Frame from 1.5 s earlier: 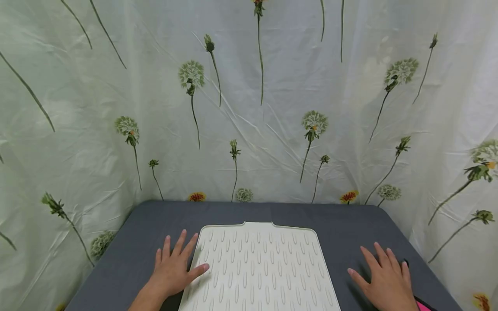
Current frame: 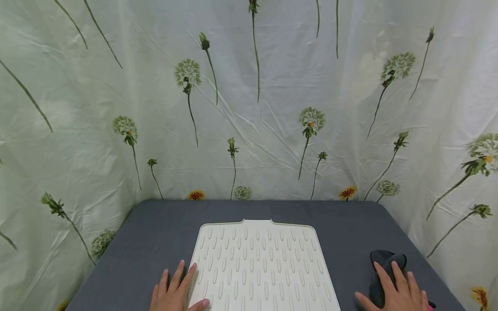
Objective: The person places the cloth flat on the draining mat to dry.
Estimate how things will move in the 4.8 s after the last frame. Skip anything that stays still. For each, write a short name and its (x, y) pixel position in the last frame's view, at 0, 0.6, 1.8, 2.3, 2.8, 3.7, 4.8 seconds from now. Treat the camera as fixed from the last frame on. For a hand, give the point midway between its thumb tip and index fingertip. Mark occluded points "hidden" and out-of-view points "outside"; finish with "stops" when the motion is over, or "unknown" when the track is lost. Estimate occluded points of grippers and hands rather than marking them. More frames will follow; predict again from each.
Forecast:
pink and gray cloth: (391, 275) (391, 275) hidden hidden hidden (364, 252) (309, 233)
left hand: (199, 284) (200, 306) stops
right hand: (367, 281) (378, 289) unknown

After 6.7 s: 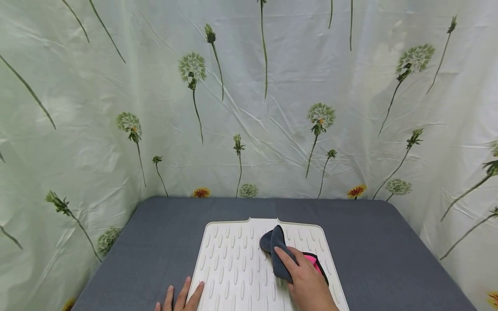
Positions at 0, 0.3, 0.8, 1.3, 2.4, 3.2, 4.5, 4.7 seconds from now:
pink and gray cloth: (283, 254) (283, 254) (284, 256) (283, 259) (290, 274) stops
left hand: (208, 308) (208, 308) (209, 308) (209, 308) (206, 303) (221, 282) (276, 271) (280, 272)
right hand: (280, 268) (278, 271) (274, 270) (273, 269) (315, 259) (327, 264) (319, 288) (317, 291)

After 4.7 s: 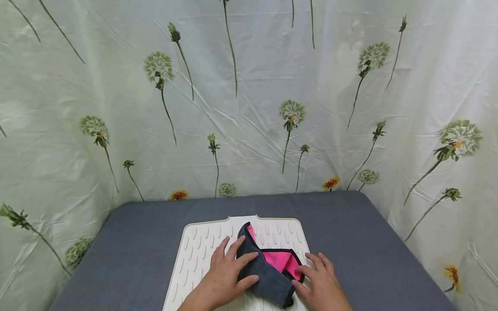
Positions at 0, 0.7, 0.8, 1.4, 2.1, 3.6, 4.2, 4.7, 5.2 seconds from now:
pink and gray cloth: (269, 269) (269, 268) (268, 268) (266, 269) (262, 268) (259, 269) (258, 274) stops
left hand: (256, 268) (257, 276) (255, 276) (246, 275) (239, 277) (222, 291) (218, 301) (218, 297) (209, 265)
right hand: (293, 282) (289, 284) (290, 285) (292, 283) (297, 280) (306, 286) (306, 297) (307, 288) (298, 264)

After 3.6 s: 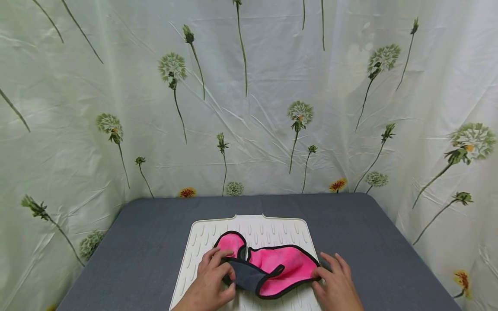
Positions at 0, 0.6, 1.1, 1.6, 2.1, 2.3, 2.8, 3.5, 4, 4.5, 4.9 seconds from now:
left hand: (229, 286) (225, 296) (225, 292) (216, 261) (212, 248) (213, 248) (215, 246) (212, 248) (207, 246) (203, 244) (200, 242)
right hand: (312, 285) (312, 297) (313, 287) (304, 263) (295, 256) (291, 258) (283, 260) (286, 260) (290, 257) (296, 255) (300, 255)

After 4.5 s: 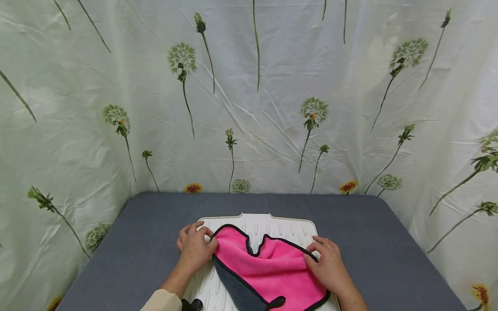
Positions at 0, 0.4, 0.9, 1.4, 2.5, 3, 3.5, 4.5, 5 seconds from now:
left hand: (209, 242) (206, 241) (204, 237) (203, 240) (214, 229) (214, 231) (213, 232) (208, 228) (207, 227)
right hand: (305, 259) (309, 258) (315, 261) (314, 259) (290, 243) (290, 246) (291, 244) (299, 240) (304, 240)

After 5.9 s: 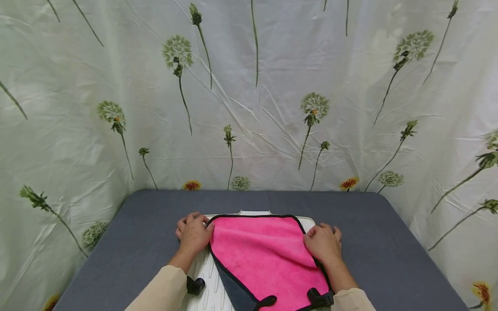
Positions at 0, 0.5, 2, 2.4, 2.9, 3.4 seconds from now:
left hand: (206, 226) (203, 226) (240, 291) (244, 299) (237, 304) (226, 305)
right hand: (307, 241) (312, 243) (326, 285) (327, 292) (327, 294) (327, 296)

